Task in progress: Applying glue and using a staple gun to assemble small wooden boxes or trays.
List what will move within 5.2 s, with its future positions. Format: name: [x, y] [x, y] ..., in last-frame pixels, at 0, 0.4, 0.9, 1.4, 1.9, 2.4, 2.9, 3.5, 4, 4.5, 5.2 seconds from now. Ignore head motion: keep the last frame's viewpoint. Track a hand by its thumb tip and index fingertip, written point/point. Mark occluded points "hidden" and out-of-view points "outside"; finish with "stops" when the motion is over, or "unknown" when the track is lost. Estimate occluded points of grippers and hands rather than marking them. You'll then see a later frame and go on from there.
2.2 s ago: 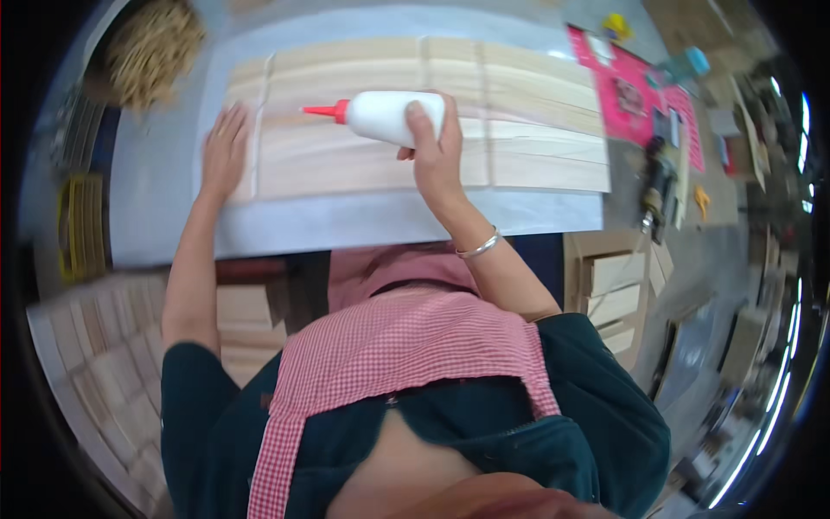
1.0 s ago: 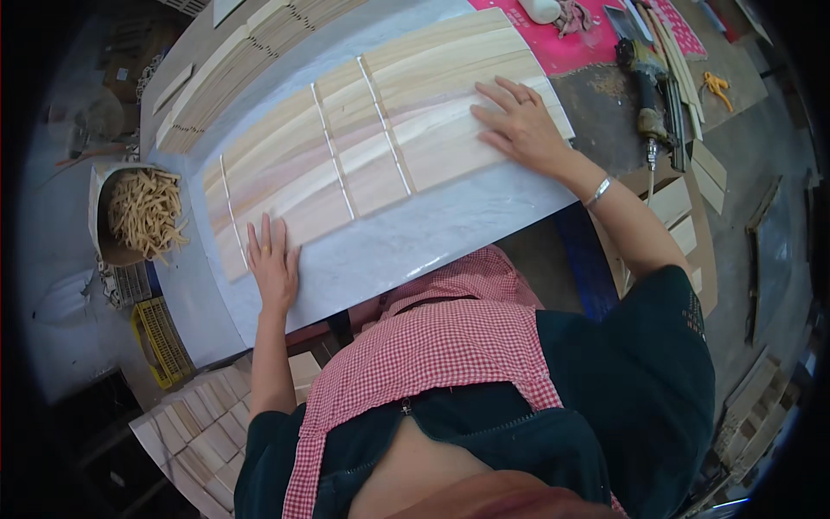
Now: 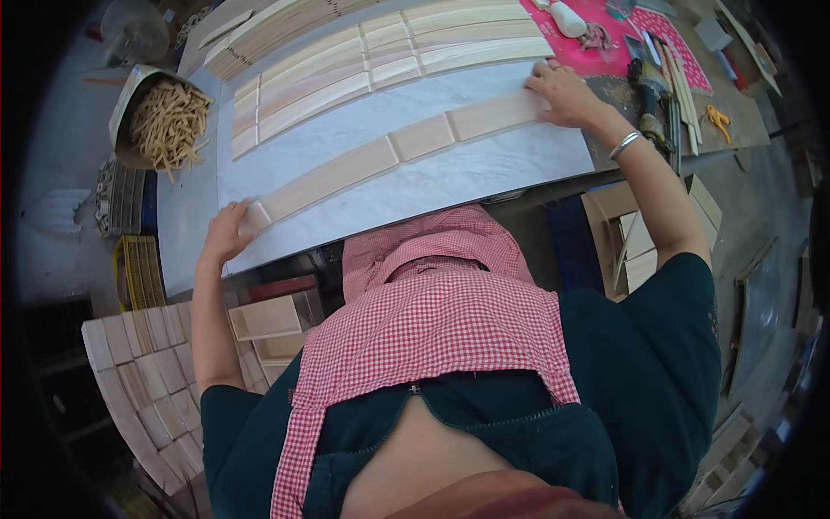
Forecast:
grooved wooden strip forming a box frame: [396, 147] [408, 82] [412, 142] [409, 145] [400, 149] [399, 143] [413, 143] [410, 92] [415, 101] [417, 111] [414, 96]
pneumatic staple gun: [651, 101] [651, 101] [651, 101] [651, 101] [651, 101] [651, 101] [645, 93] [666, 99] [504, 181] [498, 183] [491, 189]
left hand: [252, 230]/[250, 210] [290, 201]/[288, 194] [349, 160]/[338, 132] [361, 179]/[345, 138] [370, 194]/[345, 142] [361, 201]/[332, 153] [358, 208]/[336, 165] [381, 156]/[359, 133] [391, 173]/[363, 138] [391, 177]/[366, 138] [373, 155]/[375, 140]
right hand: [543, 100]/[533, 85] [558, 96]/[558, 85] [424, 176]/[427, 163] [410, 171]/[420, 158] [391, 181]/[380, 162] [369, 204]/[347, 195] [634, 92]/[653, 92] [649, 100]/[658, 102] [463, 229]/[471, 218] [460, 242]/[463, 222] [462, 247]/[470, 216]

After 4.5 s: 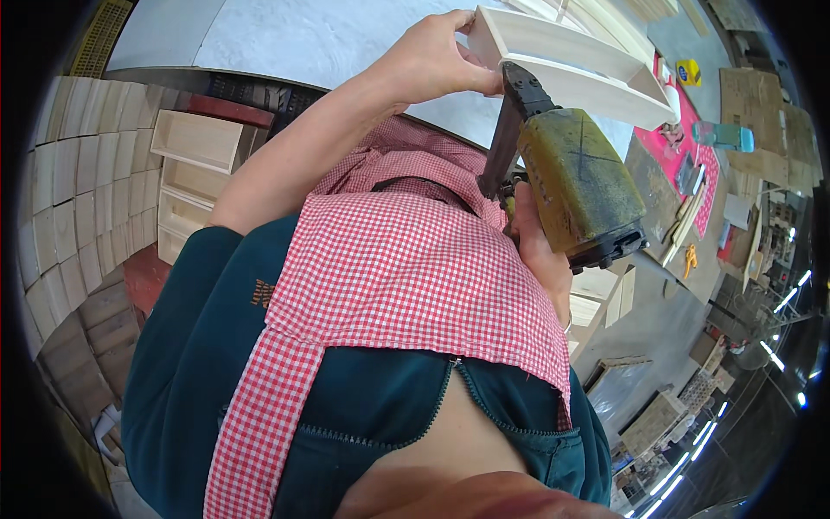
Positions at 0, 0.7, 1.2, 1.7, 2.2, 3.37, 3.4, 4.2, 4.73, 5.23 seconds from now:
white glue bottle with red nozzle: [672, 101] [672, 101] [672, 101] [672, 101] [672, 101] [701, 105] [691, 102] [451, 46] [457, 11] [492, 15]
grooved wooden strip forming a box frame: [573, 67] [576, 53] [574, 51] [576, 54] [476, 52] [465, 47] stops
pneumatic staple gun: [564, 175] [556, 174] [552, 168] [570, 162] [657, 189] hidden hidden [648, 209] stops
left hand: [507, 95]/[501, 36] [505, 59]/[495, 42] [507, 60]/[496, 43] [505, 57]/[484, 30] [373, 61]/[382, 3] [323, 65]/[327, 96] [324, 66]/[328, 97] [299, 82]/[301, 113] [290, 88]/[295, 109] [293, 101]/[297, 121]
right hand: [507, 199]/[515, 182] [507, 206]/[526, 182] [503, 203]/[524, 180] [521, 188]/[545, 168] [641, 203]/[657, 202] [701, 105]/[700, 115] [700, 104]/[699, 114] [448, 51]/[488, 23] [447, 17]/outside [483, 18]/outside

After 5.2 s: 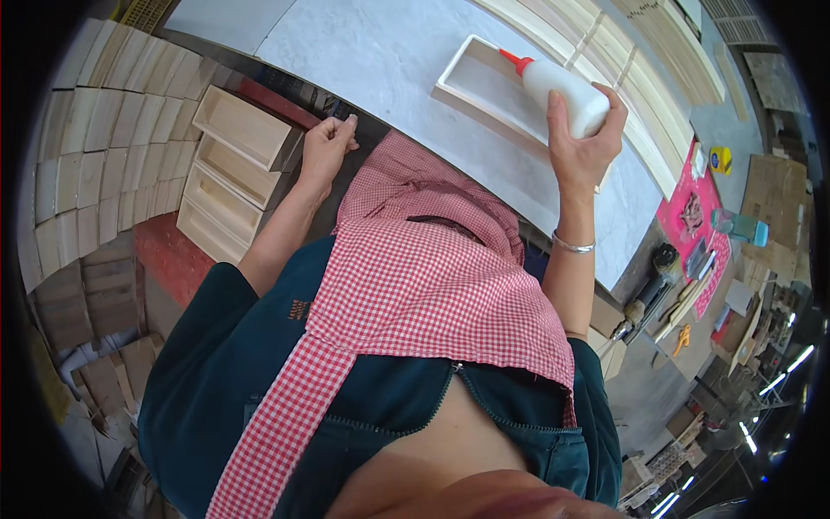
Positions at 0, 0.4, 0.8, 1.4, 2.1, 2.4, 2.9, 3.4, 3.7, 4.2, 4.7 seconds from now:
white glue bottle with red nozzle: [562, 96] [607, 147] [639, 188] [642, 221] [533, 151] [517, 137] [590, 209] [623, 249] [639, 239] [670, 217] [690, 202]
left hand: [352, 120]/[351, 140] [357, 125]/[356, 143] [361, 126]/[359, 145] [363, 128]/[360, 146] [345, 130]/[345, 150] [335, 138]/[335, 158] [350, 136]/[347, 154] [352, 133]/[349, 153] [346, 136]/[342, 151] [395, 86]/[384, 94] [456, 98]/[444, 96]
right hand: [552, 96]/[595, 85] [599, 140]/[637, 139] [635, 187]/[666, 194] [640, 219]/[669, 226] [532, 159]/[577, 145] [507, 142]/[556, 126] [585, 209]/[624, 209] [622, 248]/[649, 256] [643, 242]/[660, 253] [693, 194]/[700, 206] [627, 354]/[627, 358]

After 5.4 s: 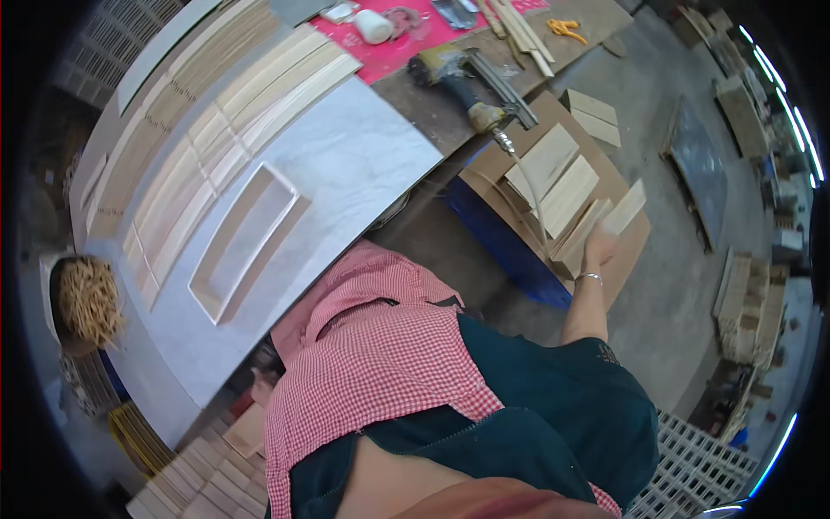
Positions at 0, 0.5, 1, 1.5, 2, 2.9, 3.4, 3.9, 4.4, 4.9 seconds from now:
flat rectangular wooden panel: [622, 211] [239, 230] [239, 250] [243, 245] [247, 246] [254, 244] stops
thin wooden slat: hidden hidden hidden hidden hidden [519, 25] outside [222, 221] [229, 214] [233, 213]
left hand: [242, 267]/[242, 265] [238, 338]/[226, 336] [230, 312]/[220, 309] [228, 313]/[219, 312] [227, 320]/[220, 317] [216, 369]/[216, 365] [183, 347]/[173, 343] [198, 285]/[192, 267] [198, 271]/[194, 266] [199, 271]/[196, 266]
right hand: [595, 213]/[605, 228] [306, 203]/[265, 179] [286, 208]/[245, 200] [290, 200]/[258, 197] [324, 182]/[317, 177] [543, 59]/[553, 64] [549, 38]/[552, 39] [275, 159]/[266, 153] [280, 147]/[277, 143] [282, 146]/[279, 142]

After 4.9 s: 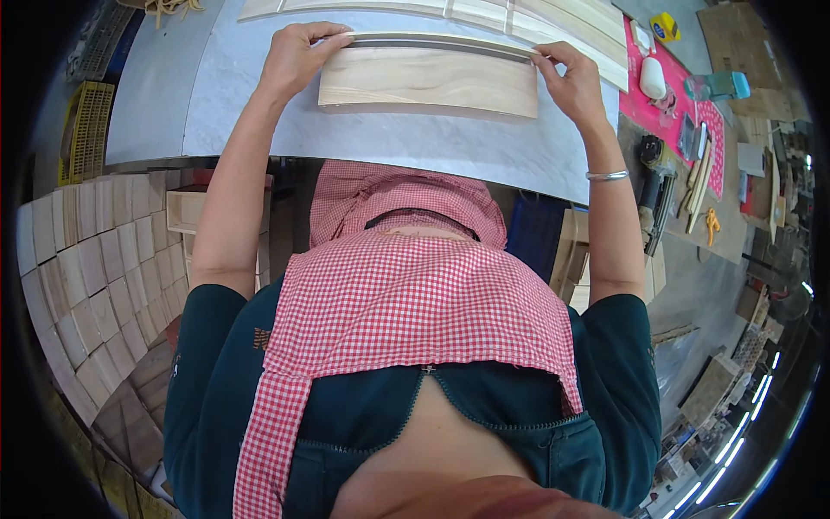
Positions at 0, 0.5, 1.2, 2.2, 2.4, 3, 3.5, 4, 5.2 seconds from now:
left hand: [346, 36]/[343, 29] [339, 30]/[336, 28] [330, 39]/[330, 37] [334, 53]/[322, 46] [432, 77]/[417, 31] [483, 113]/[490, 71] [482, 116]/[499, 59] [476, 111]/[487, 67] [478, 116]/[500, 55]
right hand: [538, 57]/[537, 51] [544, 50]/[540, 51] [544, 60]/[541, 59] [538, 78]/[539, 74] [535, 80]/[537, 74] [530, 80]/[530, 73] [538, 101]/[539, 91] [529, 125]/[529, 119] [525, 69]/[525, 68]

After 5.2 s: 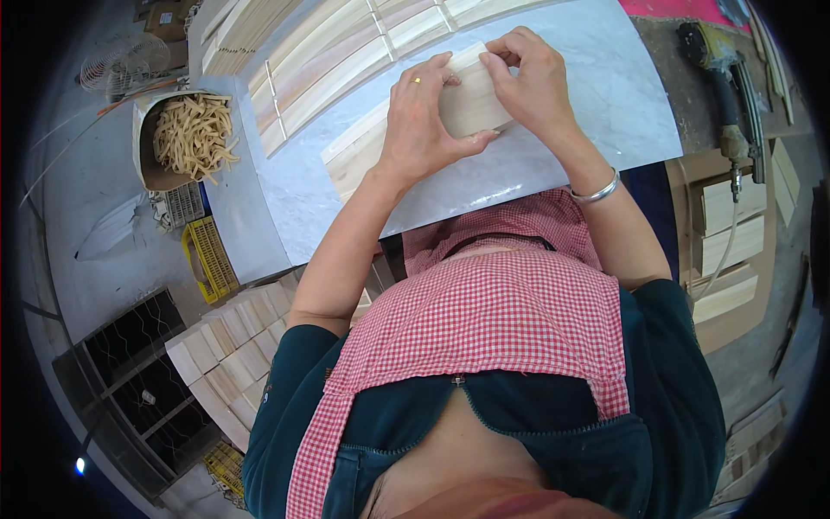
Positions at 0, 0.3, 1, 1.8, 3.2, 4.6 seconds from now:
pneumatic staple gun: [724, 93] [724, 93] [724, 93] [724, 93] [701, 55] [679, 92]
flat rectangular wooden panel: [415, 126] [415, 126] [414, 123] [416, 125] [440, 115] [428, 126]
thin wooden slat: [386, 100] [386, 102] [384, 102] [388, 104] [423, 73] [405, 91]
left hand: [484, 134]/[454, 67] [485, 134]/[458, 86] [486, 134]/[467, 69] [493, 131]/[472, 65] [529, 103]/[490, 42] [360, 198]/[352, 194]
right hand: [491, 58]/[491, 55] [488, 61]/[489, 58] [488, 76]/[498, 70] [502, 79]/[503, 52] [695, 70]/[716, 55] [546, 103]/[546, 103]

